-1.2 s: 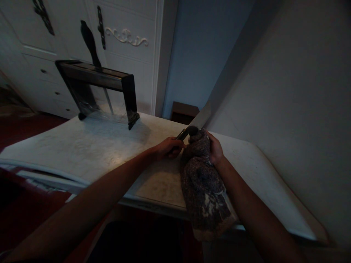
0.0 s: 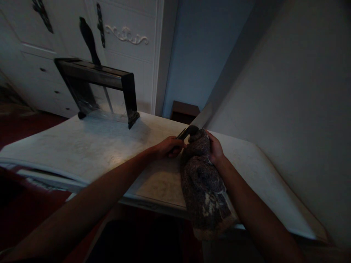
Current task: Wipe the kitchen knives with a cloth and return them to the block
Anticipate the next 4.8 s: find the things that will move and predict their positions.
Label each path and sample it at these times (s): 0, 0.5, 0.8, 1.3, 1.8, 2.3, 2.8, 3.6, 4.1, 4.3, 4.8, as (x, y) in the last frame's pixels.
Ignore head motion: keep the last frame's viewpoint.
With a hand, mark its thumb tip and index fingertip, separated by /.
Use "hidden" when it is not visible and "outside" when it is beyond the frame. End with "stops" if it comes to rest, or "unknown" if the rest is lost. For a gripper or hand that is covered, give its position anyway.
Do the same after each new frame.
cleaver with black handle: (198, 121) (198, 122) (198, 122) (198, 121) (198, 121) (199, 122) (198, 122) (199, 122) (202, 126) (202, 125) (203, 132)
left hand: (186, 146)/(178, 148) (186, 147)/(178, 148) (186, 147)/(178, 148) (186, 147)/(178, 148) (186, 147)/(179, 148) (186, 147)/(178, 149) (186, 147)/(178, 148) (187, 147)/(179, 148) (188, 151)/(183, 151) (189, 151)/(185, 152) (189, 155)/(184, 155)
right hand: (203, 131)/(197, 132) (203, 131)/(197, 132) (203, 131)/(197, 132) (202, 131)/(196, 132) (203, 131)/(197, 133) (202, 131)/(197, 132) (202, 131)/(197, 133) (202, 131)/(196, 133) (201, 132)/(199, 131) (198, 135)/(199, 132) (214, 127)/(216, 128)

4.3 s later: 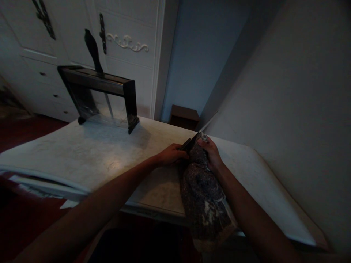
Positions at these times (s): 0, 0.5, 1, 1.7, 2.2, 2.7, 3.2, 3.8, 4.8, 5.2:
cleaver with black handle: (201, 131) (203, 138) (211, 140) (209, 140) (209, 145) (202, 142) (199, 139) (193, 135) (201, 131) (197, 140)
dark patterned cloth: (203, 191) (206, 187) (209, 166) (205, 169) (211, 165) (210, 164) (210, 163) (207, 162) (202, 173) (204, 166)
left hand: (189, 157)/(185, 158) (190, 161)/(184, 160) (188, 164)/(182, 163) (188, 163)/(180, 162) (190, 165)/(184, 163) (189, 160)/(182, 158) (177, 150)/(175, 149) (175, 149)/(172, 149) (179, 152)/(177, 151) (179, 154)/(177, 152)
right hand: (198, 140)/(199, 138) (213, 133)/(215, 134) (233, 131)/(232, 130) (203, 140)/(204, 127) (227, 134)/(227, 128) (236, 134)/(231, 133) (238, 132)/(231, 134) (216, 134)/(212, 134) (194, 141)/(189, 135) (210, 136)/(208, 131)

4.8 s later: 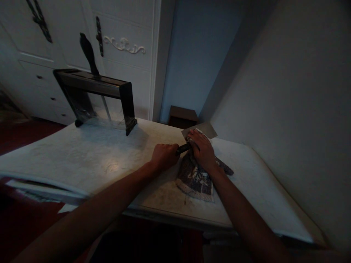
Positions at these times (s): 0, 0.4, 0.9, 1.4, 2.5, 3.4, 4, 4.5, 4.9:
cleaver with black handle: (199, 131) (194, 140) (193, 139) (196, 133) (192, 133) stops
dark patterned cloth: (200, 173) (203, 166) (202, 166) (198, 176) stops
right hand: (192, 142)/(187, 135) (208, 136)/(205, 131) (207, 137)/(205, 132) (189, 145)/(183, 139) stops

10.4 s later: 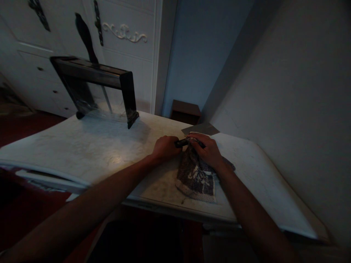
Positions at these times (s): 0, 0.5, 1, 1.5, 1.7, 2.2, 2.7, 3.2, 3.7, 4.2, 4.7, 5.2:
cleaver with black handle: (197, 129) (197, 130) (197, 130) (196, 130) (196, 131) (196, 131) (196, 131) (196, 131) (197, 131) (196, 135) (197, 137) (199, 137)
dark patterned cloth: (199, 171) (199, 171) (199, 172) (199, 171) (198, 171) (199, 171) (199, 171) (199, 171) (199, 171) (200, 168) (207, 160) (213, 156)
right hand: (191, 141)/(186, 136) (190, 141)/(186, 137) (191, 141)/(186, 137) (190, 141)/(187, 137) (190, 141)/(187, 137) (190, 141)/(186, 137) (190, 141)/(186, 137) (190, 141)/(186, 137) (191, 139)/(188, 136) (200, 135)/(198, 132) (212, 132)/(210, 129) (238, 128)/(233, 131)

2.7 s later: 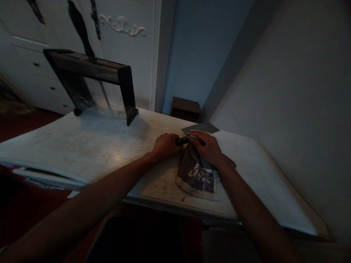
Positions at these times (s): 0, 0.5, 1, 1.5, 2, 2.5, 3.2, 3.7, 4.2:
cleaver with black handle: (197, 129) (197, 128) (198, 128) (197, 133) (198, 134) (200, 134) (197, 131) (194, 122) (205, 129)
dark patterned cloth: (200, 169) (199, 168) (199, 168) (200, 165) (208, 158) (214, 154) (213, 156) (214, 154) (206, 163)
left hand: (180, 146)/(177, 146) (180, 146)/(177, 146) (180, 146)/(178, 146) (180, 147)/(178, 146) (179, 148)/(178, 146) (179, 147)/(177, 147) (177, 145)/(176, 144) (176, 140)/(174, 140) (181, 144)/(180, 145)
right hand: (191, 139)/(187, 134) (191, 139)/(186, 134) (192, 137)/(188, 133) (201, 132)/(198, 129) (213, 129)/(211, 127) (240, 125)/(234, 128) (226, 125)/(222, 128) (238, 122)/(233, 121) (192, 136)/(187, 132)

